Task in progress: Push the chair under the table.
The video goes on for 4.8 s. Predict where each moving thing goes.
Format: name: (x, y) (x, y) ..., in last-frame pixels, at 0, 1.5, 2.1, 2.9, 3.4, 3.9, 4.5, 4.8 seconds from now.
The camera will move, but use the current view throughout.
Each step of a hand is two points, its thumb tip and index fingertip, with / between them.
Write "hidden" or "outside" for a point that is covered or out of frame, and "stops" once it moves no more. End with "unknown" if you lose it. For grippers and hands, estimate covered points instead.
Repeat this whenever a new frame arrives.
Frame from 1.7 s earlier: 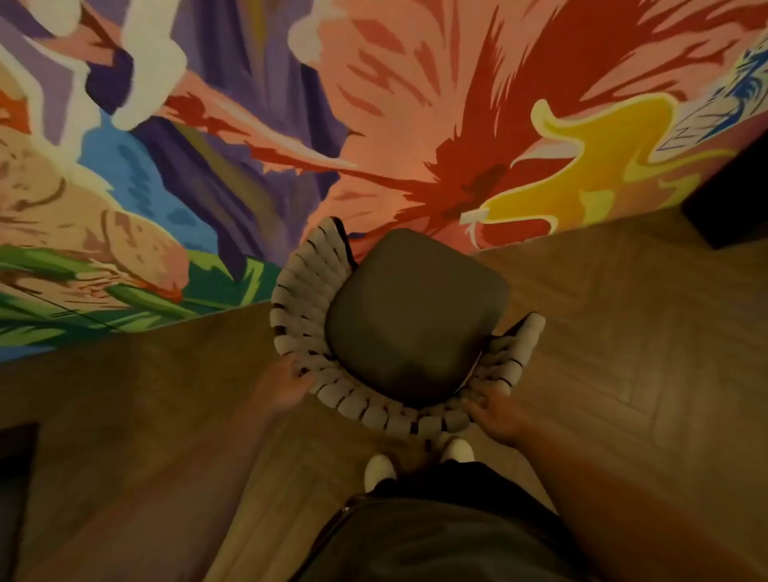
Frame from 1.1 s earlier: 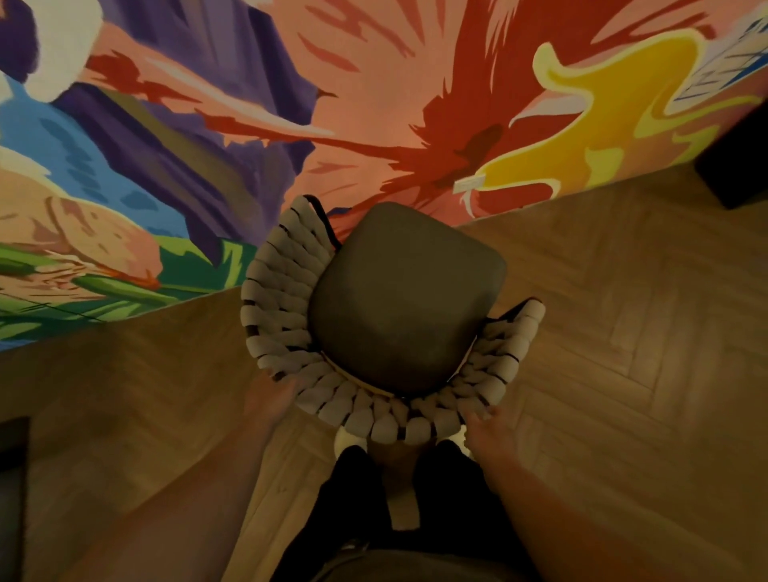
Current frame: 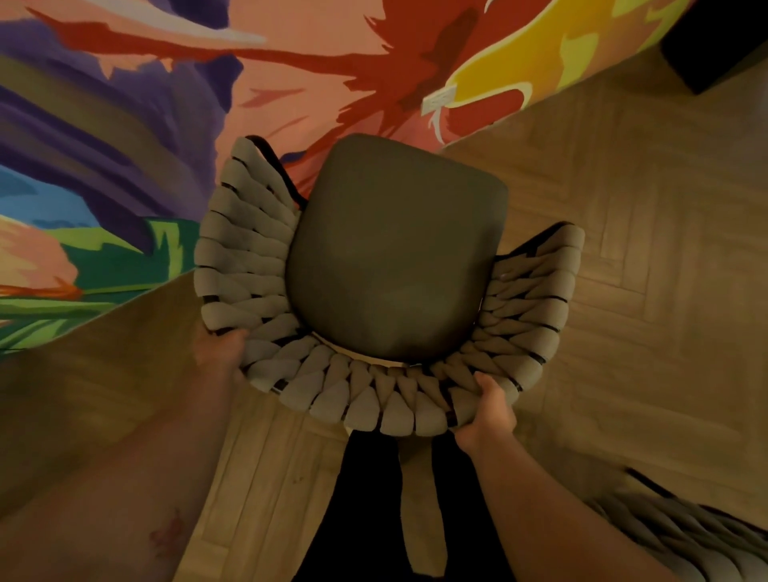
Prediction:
woven chair with grey seat: (392, 276) (378, 294) (396, 275) (395, 296) (406, 300) (383, 308) (365, 299) (350, 311)
left hand: (256, 318)/(228, 308) (327, 441)/(298, 442) (417, 421)/(376, 420) (427, 434)/(407, 453) (474, 420)/(464, 446) (482, 400)/(480, 433) (484, 354)/(486, 380) (472, 335)/(485, 359)
right hand: (468, 375)/(473, 380) (513, 313)/(524, 315) (505, 364)/(505, 350) (522, 380)/(521, 343) (544, 336)/(539, 299) (532, 308)/(514, 271) (499, 248)/(476, 215) (463, 234)/(436, 204)

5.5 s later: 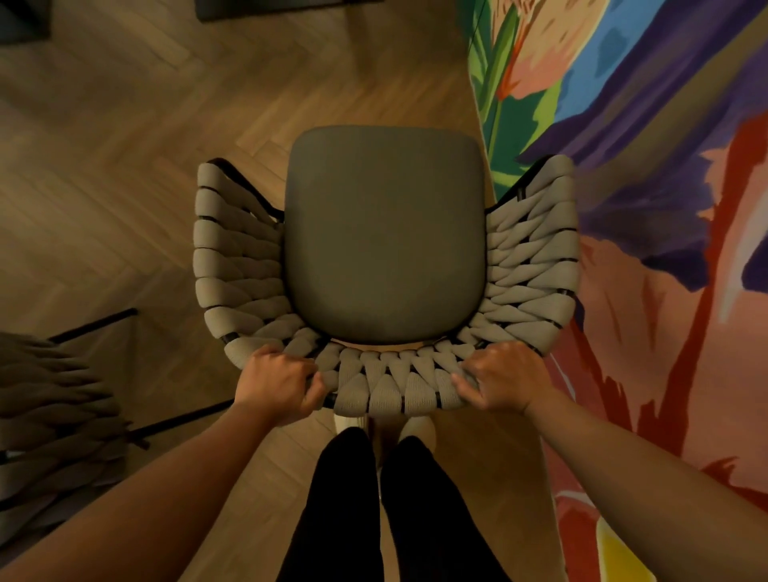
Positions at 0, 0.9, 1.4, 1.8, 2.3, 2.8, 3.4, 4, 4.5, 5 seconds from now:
woven chair with grey seat: (385, 264) (392, 197) (396, 151) (399, 114) (396, 57) (394, 6) outside outside outside outside
left hand: (322, 368)/(303, 385) (339, 266)/(320, 289) (355, 190)/(342, 216) (362, 132)/(345, 158) (359, 52)/(345, 76) outside/(351, 11) outside outside outside outside
right hand: (452, 367)/(485, 378) (469, 255)/(501, 267) (476, 176)/(506, 187) (478, 117)/(508, 128) (471, 36)/(500, 48) outside outside outside outside outside

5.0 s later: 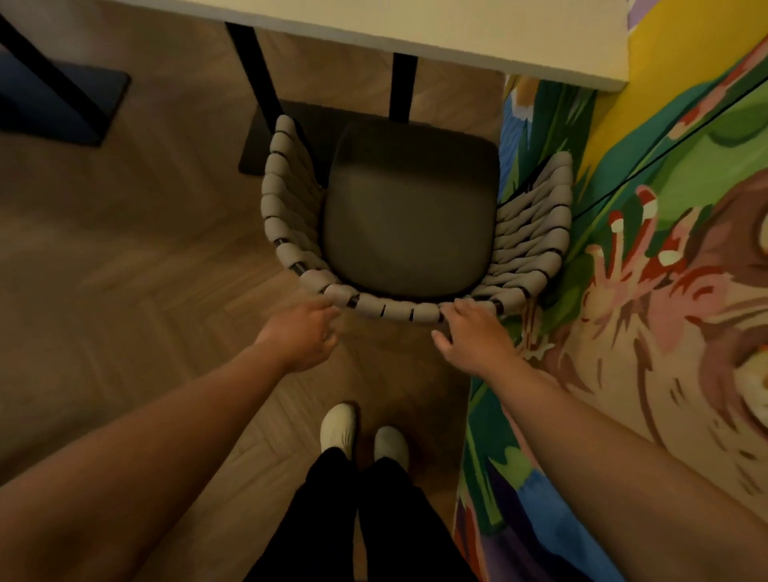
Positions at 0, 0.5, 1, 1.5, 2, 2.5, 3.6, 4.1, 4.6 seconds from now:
woven chair with grey seat: (410, 222) outside stops
left hand: (338, 329)/(341, 305) outside outside outside outside outside outside outside outside
right hand: (432, 329)/(442, 308) (346, 488)/(355, 457) (156, 569)/(180, 525) outside outside outside outside outside outside

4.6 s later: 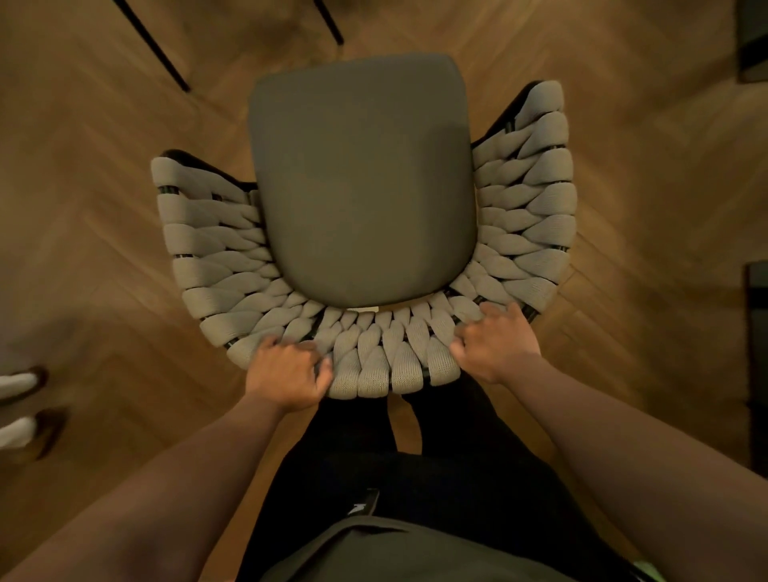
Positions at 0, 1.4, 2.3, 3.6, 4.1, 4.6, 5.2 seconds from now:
woven chair with grey seat: (367, 216) (446, 304) (448, 308) (471, 283) (472, 284) (496, 285) (605, 311)
left hand: (325, 358)/(307, 372) (304, 339)/(312, 323) (289, 235)/(286, 234) (391, 149)/(388, 133) (338, 240)/(344, 211) (362, 244)/(363, 212) (493, 252)/(474, 234)
right hand: (458, 336)/(473, 346) (438, 470)/(473, 462) (447, 466)/(440, 478) (374, 397)/(365, 426) (350, 324)/(353, 341) (380, 329)/(365, 357) (504, 360)/(477, 386)

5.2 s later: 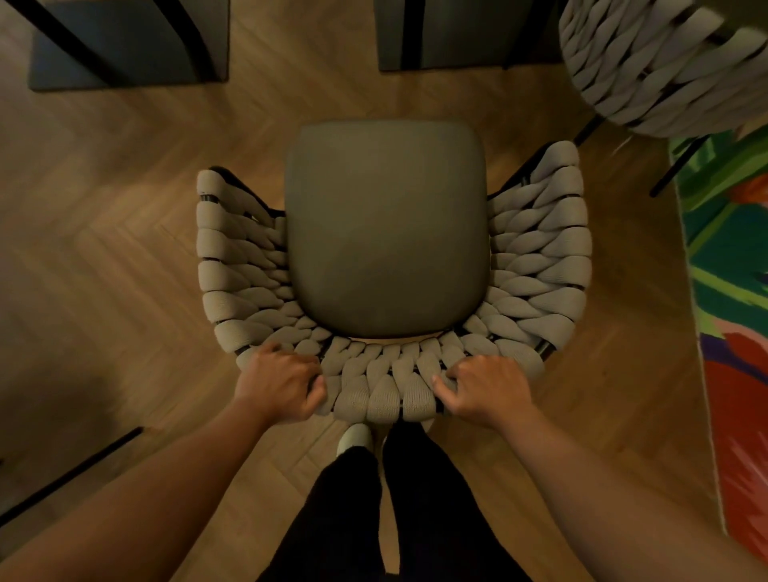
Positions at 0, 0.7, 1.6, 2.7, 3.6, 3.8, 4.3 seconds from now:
woven chair with grey seat: (390, 260) (403, 111) outside outside outside outside hidden
left hand: (324, 373)/(309, 380) (347, 215)/(325, 233) (377, 96)/(358, 118) (388, 51)/(391, 64) (209, 351)/(216, 345) (176, 382)/(185, 375) (6, 434)/(27, 426)
right hand: (432, 372)/(463, 386) (451, 211)/(476, 232) (479, 78)/(508, 103) (487, 36)/(487, 59) (213, 205)/(227, 212) (145, 245)/(166, 246) outside

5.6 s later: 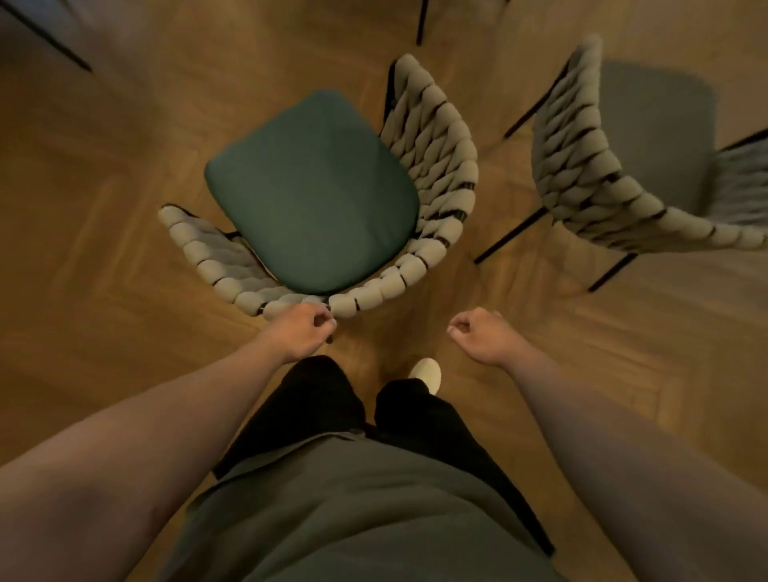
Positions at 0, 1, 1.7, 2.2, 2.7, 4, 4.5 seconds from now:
woven chair with green seat: (324, 202) (330, 215) (334, 229) (320, 258) (307, 273) (259, 306) (256, 318)
left hand: (335, 320)/(335, 323) (327, 286)/(321, 312) (354, 317)/(353, 334) (382, 341)/(386, 357) (396, 333)/(395, 346) (358, 295)/(368, 302) (342, 273)/(362, 280)
right hand: (448, 326)/(447, 329) (410, 259)/(425, 253) (433, 249)/(454, 245) (432, 249)/(450, 233) (417, 232)/(430, 210) (315, 197)/(315, 172) (285, 195)/(280, 180)

